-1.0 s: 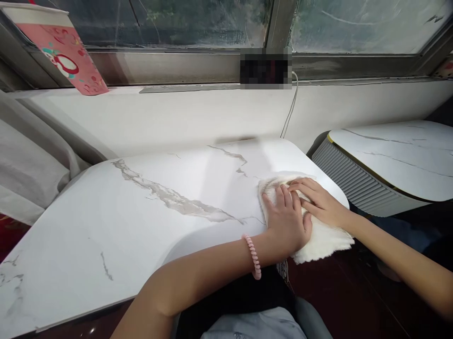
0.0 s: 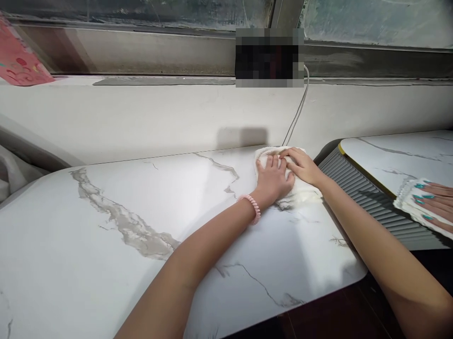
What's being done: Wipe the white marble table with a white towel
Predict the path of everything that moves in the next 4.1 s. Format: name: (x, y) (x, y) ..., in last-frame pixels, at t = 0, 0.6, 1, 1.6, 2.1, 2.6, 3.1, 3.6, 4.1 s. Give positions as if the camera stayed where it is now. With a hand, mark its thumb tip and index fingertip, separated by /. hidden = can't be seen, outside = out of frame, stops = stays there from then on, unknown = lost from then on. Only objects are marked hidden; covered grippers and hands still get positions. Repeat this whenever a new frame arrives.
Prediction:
white towel: (288, 177) (317, 219) (306, 254) (261, 202) (229, 169) (224, 189) (187, 252) (143, 209) (152, 180)
left hand: (291, 172)/(283, 159) (325, 215)/(310, 192) (318, 251)/(302, 216) (266, 198)/(261, 178) (229, 161)/(230, 151) (223, 186)/(224, 170) (187, 248)/(195, 217) (140, 203)/(153, 185) (146, 172)/(157, 161)
right hand: (287, 163)/(280, 160) (315, 201)/(307, 195) (307, 228)/(298, 220) (261, 185)/(255, 181) (230, 153)/(227, 153) (225, 176)/(220, 173) (193, 226)/(186, 218) (143, 191)/(143, 185) (151, 163)/(150, 161)

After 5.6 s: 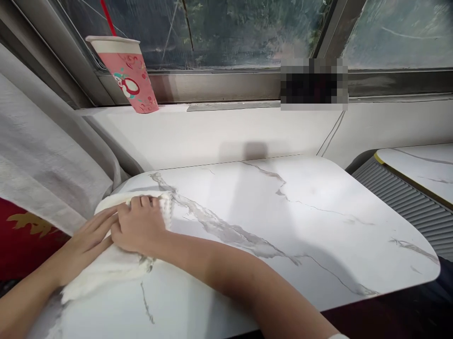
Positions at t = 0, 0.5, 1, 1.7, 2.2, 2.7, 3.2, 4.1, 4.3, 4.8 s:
white towel: (117, 243) (145, 205) (181, 257) (239, 219) (247, 176) (271, 211) (346, 262) (293, 174) (295, 175) (334, 218)
left hand: (113, 232)/(124, 209) (140, 202)/(151, 186) (171, 251)/(175, 223) (239, 210)/(235, 194) (246, 171)/(246, 162) (276, 203)/(269, 187) (356, 260)/(327, 226) (297, 164)/(291, 158) (298, 167)/(292, 160) (345, 215)/(323, 195)
right hand: (111, 224)/(121, 212) (142, 188)/(147, 184) (173, 235)/(171, 229) (238, 197)/(231, 195) (248, 163)/(243, 164) (274, 190)/(266, 190) (340, 237)/(321, 228) (293, 160)/(286, 159) (296, 163)/(287, 162) (335, 203)/(323, 198)

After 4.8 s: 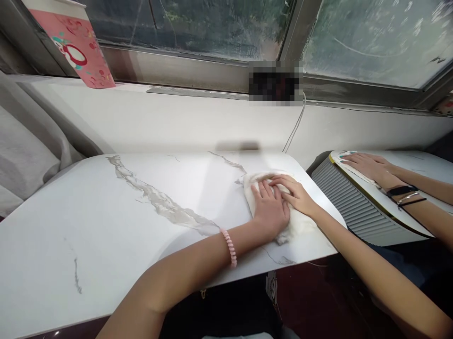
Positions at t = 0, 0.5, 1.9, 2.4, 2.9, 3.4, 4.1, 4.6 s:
white towel: (277, 205) (304, 220) (288, 177) (297, 203) (278, 219) (246, 191) (222, 170) (218, 187)
left hand: (286, 202)/(274, 186) (313, 213)/(297, 194) (292, 174)/(288, 166) (302, 201)/(296, 187) (284, 215)/(278, 196) (251, 189)/(249, 177) (220, 166)/(222, 160) (217, 184)/(217, 174)
right hand: (279, 192)/(270, 187) (301, 201)/(293, 195) (291, 166)/(286, 163) (299, 188)/(294, 183) (281, 197)/(276, 191) (250, 175)/(246, 173) (224, 156)/(221, 155) (220, 171)/(216, 169)

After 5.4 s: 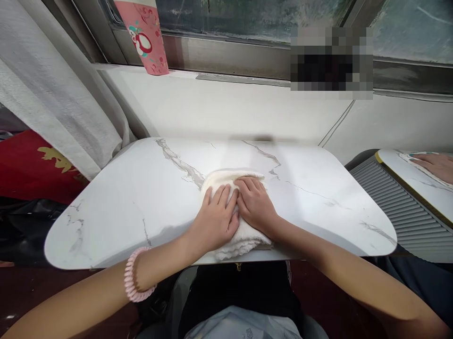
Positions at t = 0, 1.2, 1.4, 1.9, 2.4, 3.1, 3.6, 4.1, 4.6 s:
white towel: (235, 215) (211, 158) (209, 155) (204, 159) (191, 192) (146, 230) (126, 196) (155, 162) (160, 153)
left hand: (237, 211)/(237, 191) (212, 155)/(216, 149) (209, 151)/(212, 146) (202, 155)/(206, 149) (188, 191)/(193, 176) (136, 225)/(148, 201) (114, 192)/(129, 175) (147, 154)/(158, 147) (153, 143)/(162, 136)
right hand: (240, 194)/(232, 187) (216, 145)/(213, 145) (213, 141)/(210, 141) (207, 145)/(204, 145) (192, 175)/(189, 173) (145, 208)/(142, 201) (122, 178)/(120, 177) (155, 150)/(155, 145) (161, 139)/(159, 138)

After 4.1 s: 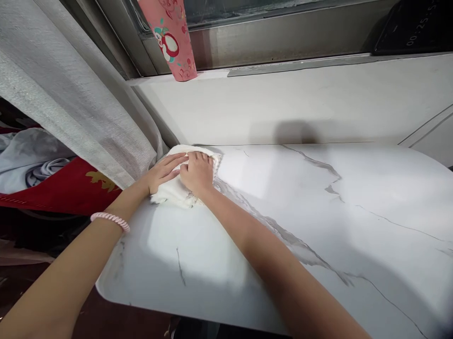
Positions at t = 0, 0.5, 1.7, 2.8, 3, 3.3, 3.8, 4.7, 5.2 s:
white towel: (185, 176) (190, 164) (138, 267) (195, 179) (203, 169) (211, 165) (220, 179) (241, 264) (267, 235)
left hand: (178, 169)/(188, 159) (183, 155)/(191, 145) (122, 256)/(137, 230) (187, 163)/(194, 156) (194, 153)/(200, 147) (200, 151)/(205, 144) (211, 162)/(216, 154) (225, 243)/(230, 214) (259, 217)/(262, 195)
right hand: (185, 163)/(185, 158) (191, 150)/(189, 149) (116, 279)/(132, 236) (184, 180)/(191, 162) (191, 167)/(197, 152) (198, 164)/(203, 150) (214, 176)/(214, 161) (232, 272)/(226, 230) (266, 239)/(255, 210)

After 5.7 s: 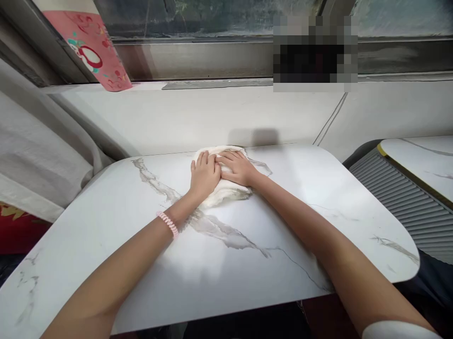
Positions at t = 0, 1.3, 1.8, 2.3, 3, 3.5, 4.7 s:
white towel: (222, 177) (266, 249) (283, 238) (272, 174) (290, 170) (309, 197) (345, 212)
left hand: (216, 164)/(217, 157) (279, 240)/(264, 204) (299, 226)/(283, 196) (277, 162)/(275, 153) (298, 157)/(291, 151) (318, 183)/(306, 169) (358, 213)/(346, 182)
right hand: (219, 173)/(214, 161) (268, 251)/(253, 217) (290, 234)/(271, 208) (271, 169)/(264, 158) (295, 167)/(283, 157) (311, 191)/(297, 176) (346, 194)/(331, 179)

